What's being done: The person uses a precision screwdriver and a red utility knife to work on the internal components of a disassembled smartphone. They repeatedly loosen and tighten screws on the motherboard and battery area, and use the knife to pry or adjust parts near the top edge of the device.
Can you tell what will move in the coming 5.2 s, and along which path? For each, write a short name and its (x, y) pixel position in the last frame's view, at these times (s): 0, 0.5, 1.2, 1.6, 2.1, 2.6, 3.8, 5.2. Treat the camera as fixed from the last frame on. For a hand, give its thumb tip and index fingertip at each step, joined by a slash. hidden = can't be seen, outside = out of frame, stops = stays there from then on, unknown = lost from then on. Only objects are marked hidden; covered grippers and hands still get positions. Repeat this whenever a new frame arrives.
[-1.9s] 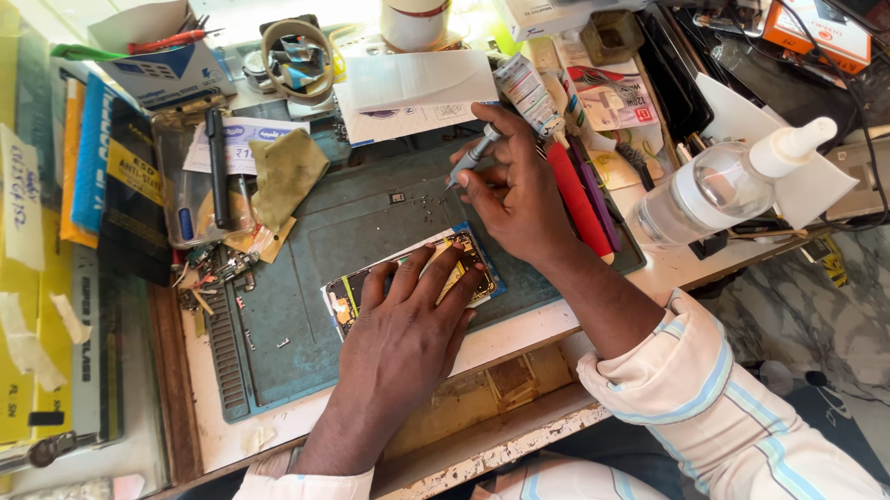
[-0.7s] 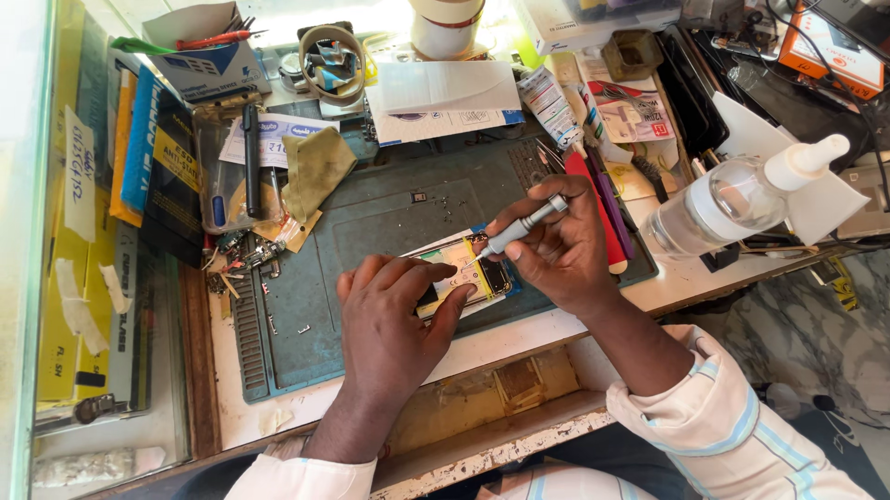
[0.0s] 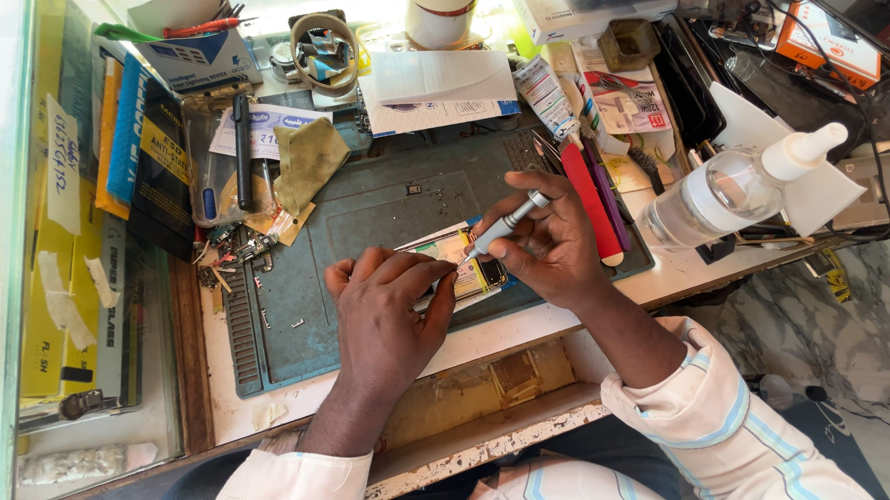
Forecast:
silver precision screwdriver: (502, 226) (535, 216) (515, 237) (511, 233) (513, 232) (510, 236) (513, 229) (529, 219)
left hand: (448, 278)/(448, 272) (471, 301)/(458, 266) stops
right hand: (498, 249)/(512, 177) (520, 234)/(556, 157) (497, 256)/(505, 204) (498, 268)/(498, 199) (498, 257)/(502, 198) (504, 254)/(499, 204) (491, 253)/(495, 195) (505, 241)/(529, 177)

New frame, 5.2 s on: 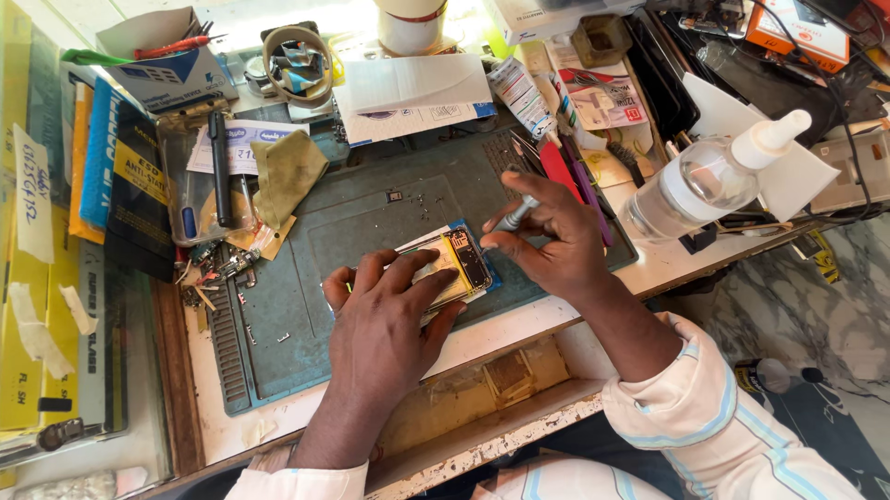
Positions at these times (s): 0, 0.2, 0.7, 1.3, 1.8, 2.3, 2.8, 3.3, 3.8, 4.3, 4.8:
silver precision screwdriver: (512, 219) (519, 216) (538, 213) (540, 210) (540, 209) (522, 236) (504, 250) (480, 244) (482, 241) (490, 237) (502, 233)
left hand: (456, 309)/(448, 278) (456, 307)/(450, 277) (458, 305)/(423, 234) (458, 306)/(427, 226) (462, 308)/(428, 227) (457, 311)/(427, 243) stops
right hand: (490, 242)/(509, 177) (496, 237)/(519, 170) (517, 232)/(549, 163) (521, 227)/(554, 155) (523, 227)/(553, 156) (502, 260)/(528, 190) (487, 274)/(504, 214) (484, 268)/(463, 205) (487, 263)/(469, 210) (479, 258)/(472, 202) (483, 262)/(491, 191)

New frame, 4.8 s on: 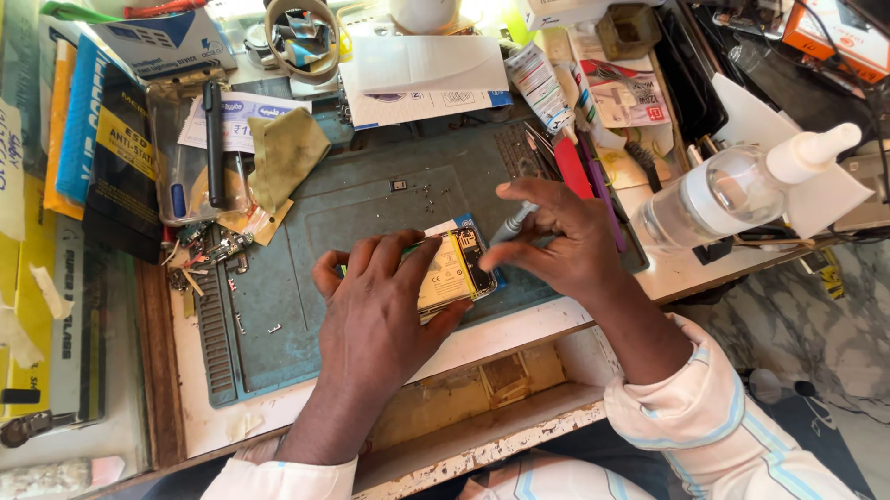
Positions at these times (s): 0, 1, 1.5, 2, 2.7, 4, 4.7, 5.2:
silver precision screwdriver: (512, 226) (509, 228) (503, 232) (511, 223) (515, 218) (525, 215) (531, 199) (530, 203)
left hand: (461, 310)/(433, 242) (461, 310)/(431, 240) (462, 307)/(432, 237) (458, 308)/(428, 238) (462, 306)/(429, 239) (461, 308)/(428, 239) (466, 274)/(468, 271) (459, 271)/(463, 264)
right hand: (490, 256)/(502, 182) (497, 251)/(504, 190) (495, 249)/(487, 196) (493, 244)/(504, 180) (499, 236)/(513, 172) (518, 232)/(536, 154) (513, 216)/(534, 148) (509, 221)/(526, 152)

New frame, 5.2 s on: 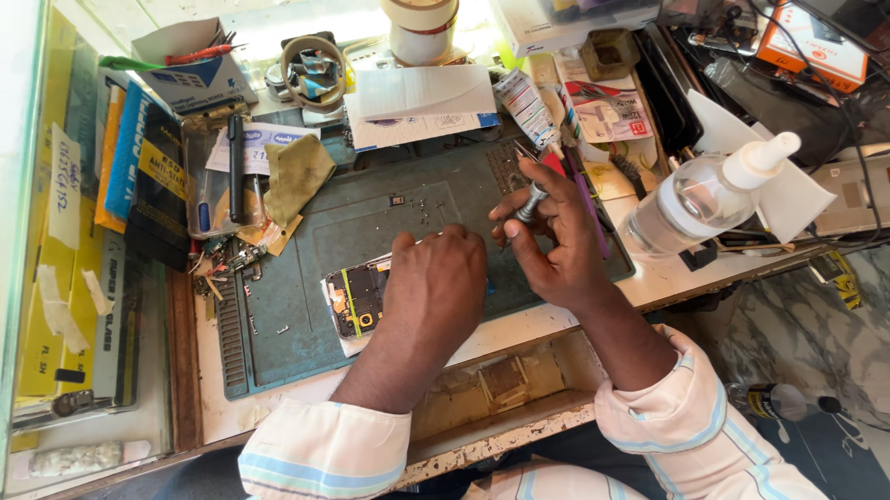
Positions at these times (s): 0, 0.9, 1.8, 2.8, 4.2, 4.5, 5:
silver precision screwdriver: (527, 210) (515, 224) (508, 235) (519, 227) (500, 236) (493, 243) (498, 231)
disassembled smartphone: (406, 289) (417, 276) stops
left hand: (460, 273)/(464, 267) (458, 308)/(422, 247) (446, 316)/(406, 246) stops
right hand: (507, 226)/(524, 162) (499, 246)/(515, 178) (511, 251)/(512, 193) (518, 241)/(536, 166) (494, 255)/(500, 194) (490, 258)/(486, 205) (490, 251)/(498, 189)

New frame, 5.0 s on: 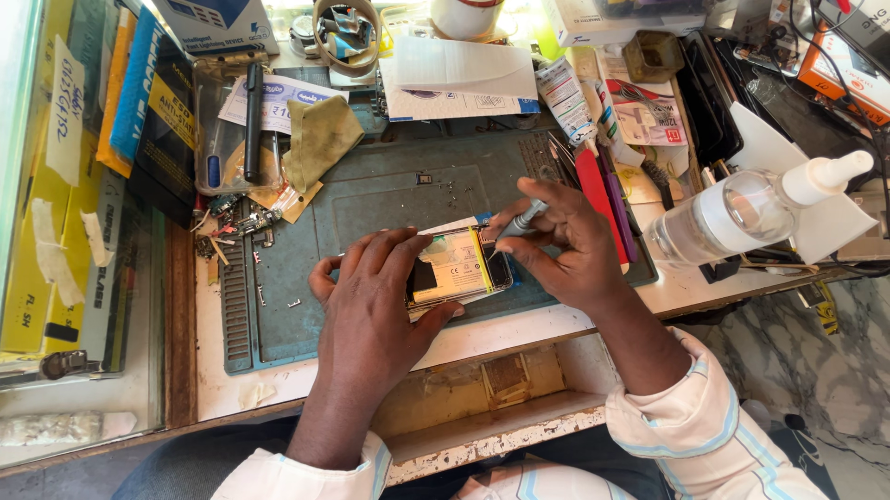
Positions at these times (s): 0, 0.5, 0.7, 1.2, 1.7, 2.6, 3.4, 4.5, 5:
silver precision screwdriver: (517, 225) (517, 232) (516, 230) (516, 233) (518, 229) (532, 223) (558, 190) (552, 215) (552, 215)
red utility knife: (599, 203) (599, 203) (599, 203) (599, 203) (599, 203) (599, 203) (599, 203) (597, 184) (601, 204)
left hand: (453, 313)/(422, 237) (453, 313)/(419, 237) (454, 313)/(423, 237) (456, 311)/(426, 237) (457, 308)/(427, 235) (459, 311)/(424, 237) (456, 310)/(422, 234) (470, 310)/(431, 231) (471, 308)/(432, 229)
right hand: (506, 246)/(522, 181) (504, 266)/(518, 200) (502, 251)/(509, 196) (507, 250)/(506, 195) (507, 248)/(503, 193) (509, 247)/(520, 186) (557, 203)/(537, 174) (592, 214)/(607, 165) (623, 189)/(593, 178)

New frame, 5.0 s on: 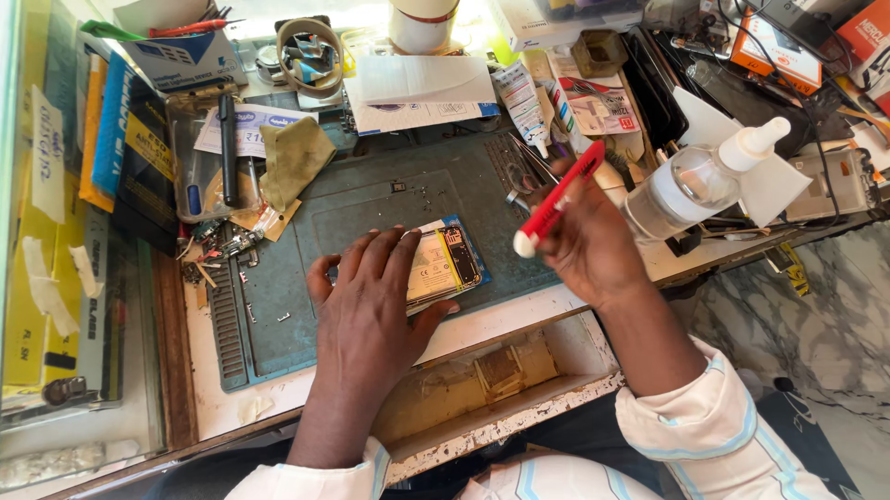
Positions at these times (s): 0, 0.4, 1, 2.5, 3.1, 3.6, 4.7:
red utility knife: (560, 197) (525, 212) (523, 221) (525, 238) (515, 238) (501, 255) (535, 236)
disassembled smartphone: (402, 274) (392, 279) (390, 279) (393, 291) stops
left hand: (450, 307)/(408, 233) (464, 306)/(415, 229) (477, 304)/(431, 227) (469, 313)/(439, 266) (469, 313)/(441, 262) (470, 308)/(439, 261) (477, 312)/(440, 255)
right hand: (584, 183)/(557, 175) (499, 230)/(494, 223) (495, 246)/(487, 235) (495, 266)/(489, 253) (488, 275)/(480, 260) (482, 297)/(477, 281) (498, 259)/(488, 251)

